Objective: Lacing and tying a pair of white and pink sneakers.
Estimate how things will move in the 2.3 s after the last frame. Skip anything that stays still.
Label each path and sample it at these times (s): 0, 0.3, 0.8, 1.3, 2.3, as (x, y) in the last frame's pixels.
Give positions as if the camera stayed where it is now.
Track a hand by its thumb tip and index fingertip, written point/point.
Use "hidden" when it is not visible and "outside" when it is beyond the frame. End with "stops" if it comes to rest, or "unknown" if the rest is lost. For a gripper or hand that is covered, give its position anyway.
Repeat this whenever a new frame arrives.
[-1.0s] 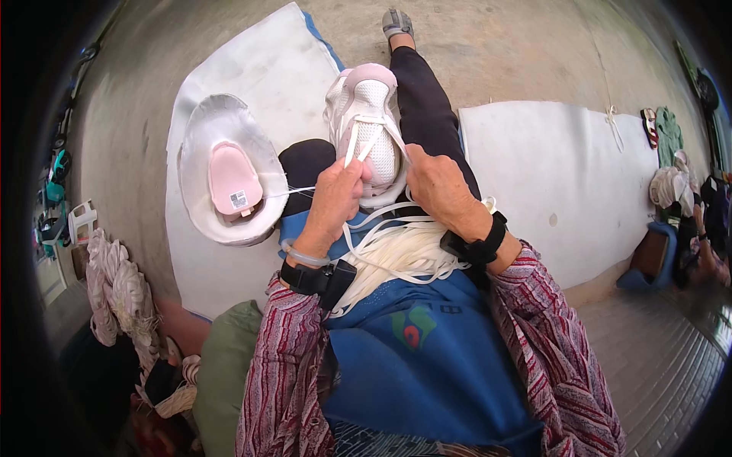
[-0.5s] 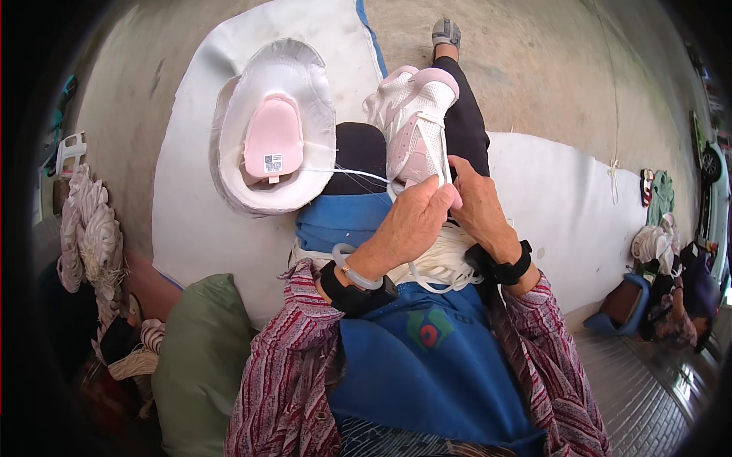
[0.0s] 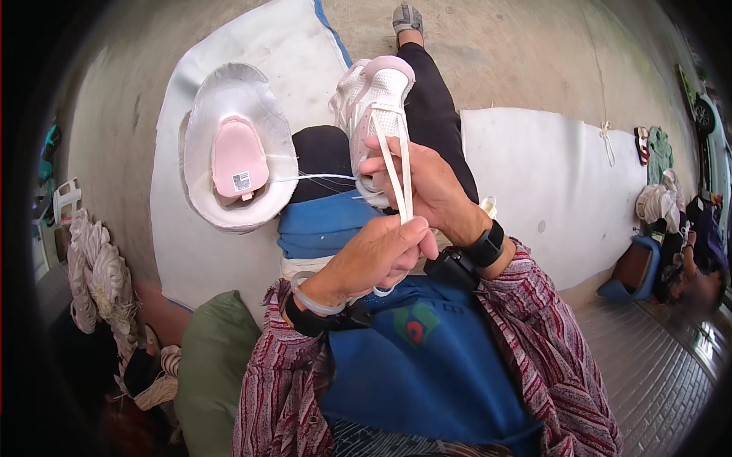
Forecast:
white flat shoelace: (392, 149) (387, 141) (383, 144) (390, 118) (385, 123)
left hand: (420, 216)/(427, 254) (367, 174)/(376, 190) (364, 157)/(369, 172) (93, 229)/(95, 223) (348, 131)/(346, 130)
right hand: (389, 137)/(366, 149) (389, 173)/(392, 176) (392, 183)/(395, 190) (472, 141)/(469, 148) (421, 138)/(420, 136)

